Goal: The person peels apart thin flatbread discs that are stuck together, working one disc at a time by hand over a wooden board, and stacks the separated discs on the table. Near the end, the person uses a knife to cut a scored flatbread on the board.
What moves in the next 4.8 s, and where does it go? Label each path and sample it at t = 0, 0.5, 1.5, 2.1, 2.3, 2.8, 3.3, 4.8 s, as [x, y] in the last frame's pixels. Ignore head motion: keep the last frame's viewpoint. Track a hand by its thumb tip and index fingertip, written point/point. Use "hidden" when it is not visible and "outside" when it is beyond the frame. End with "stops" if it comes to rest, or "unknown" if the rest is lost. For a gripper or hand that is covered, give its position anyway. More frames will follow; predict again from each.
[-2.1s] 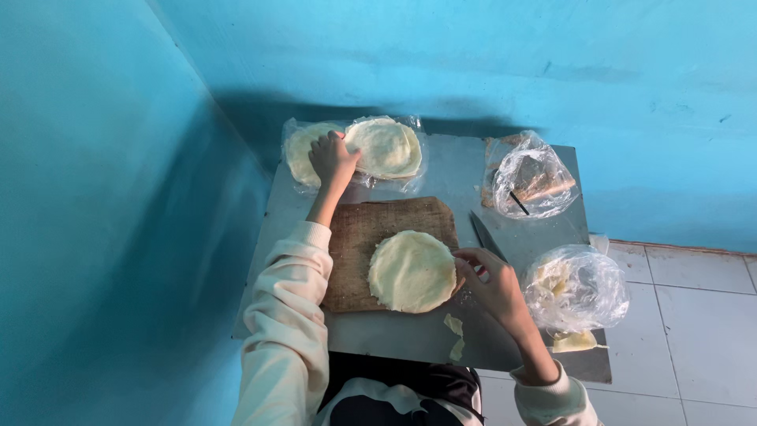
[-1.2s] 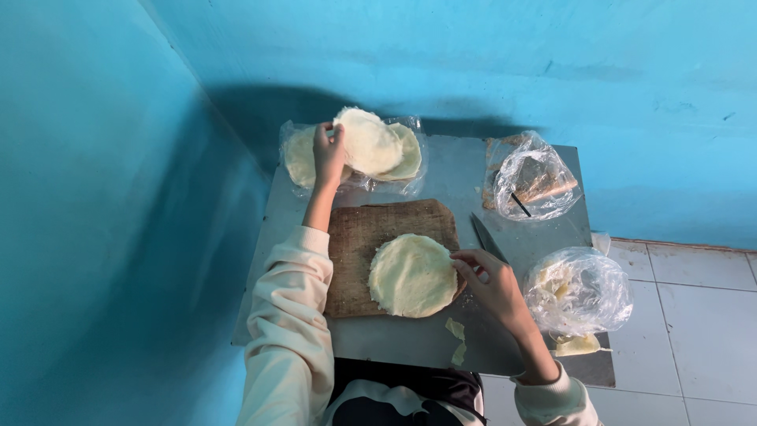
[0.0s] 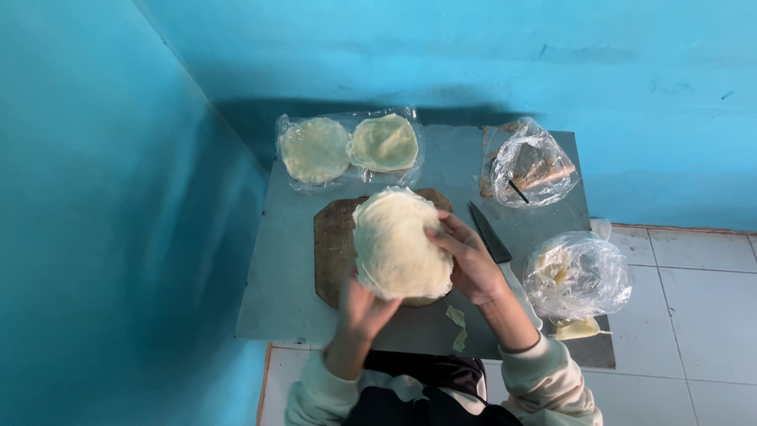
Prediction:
stuck-together bunch of flatbread discs: [400, 244] [420, 249] [412, 262] [447, 291] [435, 277] [414, 261] [417, 258] [400, 272]
left hand: [365, 248]/[392, 229] [360, 248]/[409, 229] [341, 276]/[402, 243] [380, 273]/[435, 260] [383, 279]/[428, 262] [395, 289]/[428, 274] [412, 288]/[434, 269] [398, 291]/[409, 263]
right hand: [430, 232]/[423, 214] [451, 232]/[454, 206] [462, 240]/[452, 233] [459, 249]/[455, 228] [448, 256]/[456, 240] [419, 292]/[426, 280] [423, 278]/[427, 271] [423, 249]/[425, 251]

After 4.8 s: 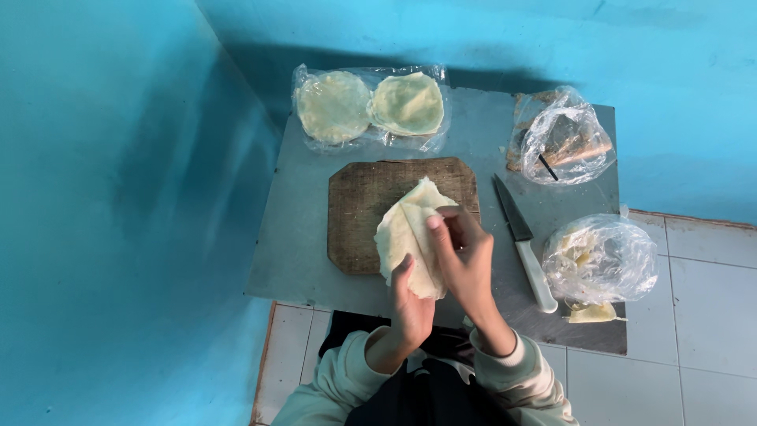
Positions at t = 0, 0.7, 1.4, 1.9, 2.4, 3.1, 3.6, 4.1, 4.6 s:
stuck-together bunch of flatbread discs: [407, 241] [401, 242] [405, 242] [400, 239] [400, 232] [397, 233] [391, 229] [391, 224] [379, 216]
single thin flatbread disc: [428, 231] [435, 233] [440, 233] [443, 231] [450, 226] [448, 224] [452, 223] [440, 231] [436, 222]
left hand: [404, 260]/[417, 233] [379, 255]/[408, 229] [390, 252]/[414, 229] [378, 253]/[403, 227] [383, 244]/[406, 219] [374, 243]/[399, 219] [362, 254]/[384, 220] [374, 235]/[397, 210] [353, 228]/[379, 200]
right hand: [433, 220]/[435, 222] [439, 211]/[446, 222] [437, 210]/[442, 217] [460, 203]/[459, 212] [462, 189]/[451, 207] [466, 190]/[465, 197] [481, 196]/[480, 203] [473, 200]/[428, 203] [462, 194]/[449, 200]

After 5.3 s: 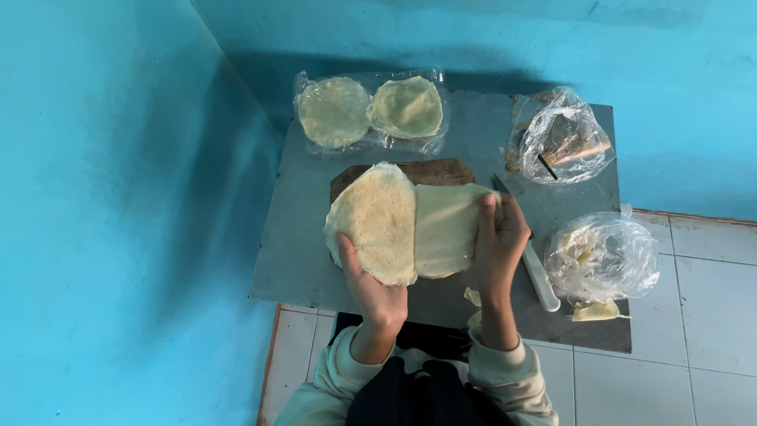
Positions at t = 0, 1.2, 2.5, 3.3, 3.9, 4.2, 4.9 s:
stuck-together bunch of flatbread discs: [374, 224] [326, 223] [344, 221] [432, 254] [449, 254] [436, 239] [412, 222]
single thin flatbread disc: [453, 228] [434, 236] [452, 225] stops
left hand: [337, 242]/[357, 212] [279, 238]/[300, 207] [296, 232]/[319, 204] [368, 230]/[439, 227] [385, 231]/[437, 231] [391, 234]/[427, 227] [393, 263]/[424, 257]
right hand: [490, 196]/[478, 203] [452, 199]/[452, 190] [457, 212]/[466, 197] [461, 215]/[453, 196] [466, 227]/[451, 205] [454, 206]/[463, 184] [407, 266]/[420, 251]

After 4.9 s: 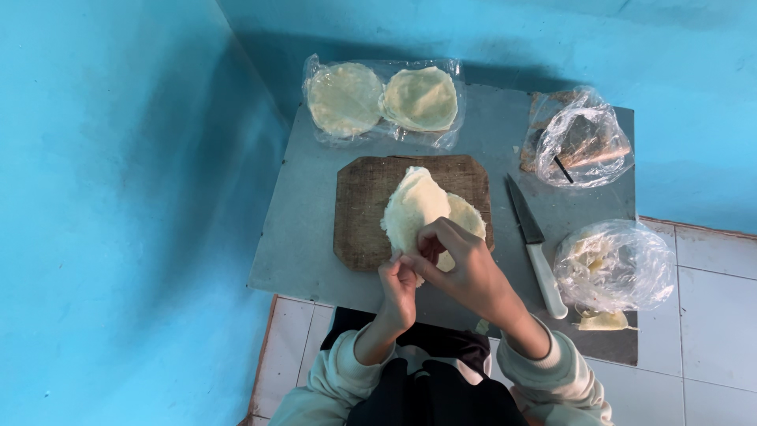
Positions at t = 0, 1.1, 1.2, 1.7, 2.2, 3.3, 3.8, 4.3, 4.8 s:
stuck-together bunch of flatbread discs: [415, 217] [426, 231] [427, 230] [402, 220] [412, 219] [425, 222] [436, 225] [420, 217] [395, 210]
left hand: [393, 257]/[424, 253] [381, 254]/[417, 236] [385, 258]/[418, 243] [409, 274]/[433, 273] [419, 277]/[437, 274] [399, 251]/[428, 240] [405, 249]/[436, 235] [400, 249]/[437, 242] [391, 239]/[412, 242]
right hand: [408, 261]/[423, 247] [465, 225]/[470, 219] [455, 238]/[463, 232] [413, 271]/[425, 257] [423, 263]/[425, 256] [420, 254]/[423, 248] [425, 249]/[428, 241] [415, 256]/[423, 249] [408, 250]/[413, 242]

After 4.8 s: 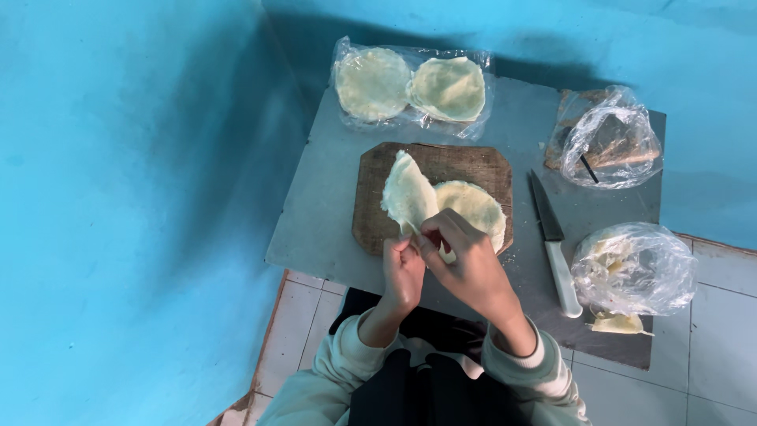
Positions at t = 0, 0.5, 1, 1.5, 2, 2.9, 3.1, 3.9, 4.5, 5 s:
stuck-together bunch of flatbread discs: [409, 201] [428, 207] [405, 204] [423, 210] [446, 211] [473, 257] [473, 256] [471, 253] [456, 263] [436, 263]
single thin flatbread disc: hidden hidden hidden hidden hidden [495, 233] [500, 232] [507, 216] [510, 220] [523, 199]
left hand: [403, 231]/[423, 236] [415, 231]/[434, 213] [400, 233]/[422, 225] [418, 239]/[429, 214] [439, 244]/[442, 209] [453, 257]/[463, 227] [450, 256]/[461, 228] [443, 254]/[458, 223] [425, 264]/[443, 240] [404, 268]/[423, 241]
right hand: [419, 242]/[425, 234] [431, 227]/[434, 220] [410, 252]/[421, 232] [442, 230]/[448, 222] [450, 238]/[453, 219] [481, 215]/[482, 200] [486, 211]/[486, 191] [506, 185]/[507, 166] [510, 187]/[510, 170] [530, 168]/[531, 149]

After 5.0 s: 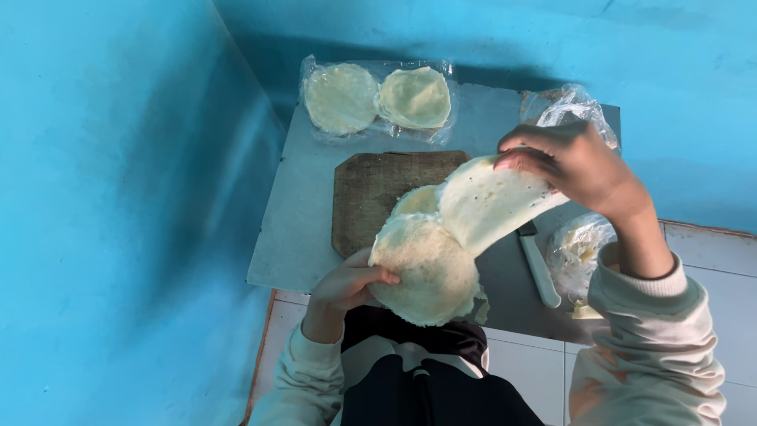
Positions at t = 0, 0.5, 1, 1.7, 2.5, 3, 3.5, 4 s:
stuck-together bunch of flatbread discs: [423, 269] [354, 256] [334, 251] [425, 242] [444, 238] [434, 225] [427, 225] [420, 226]
single thin flatbread disc: [499, 199] [483, 209] [439, 228] hidden hidden hidden hidden [461, 219]
left hand: [393, 277]/[409, 248] [330, 273]/[338, 243] [311, 271]/[319, 243] [377, 240]/[406, 228] [404, 231]/[442, 221] [399, 237]/[436, 238] [392, 235]/[436, 236] [380, 239]/[424, 237]
right hand: [503, 168]/[502, 150] [465, 189]/[463, 176] [439, 197]/[446, 188] [470, 210]/[442, 211] [460, 204]/[464, 186] [422, 259]/[435, 249] [420, 258]/[427, 243] [416, 272]/[426, 252]

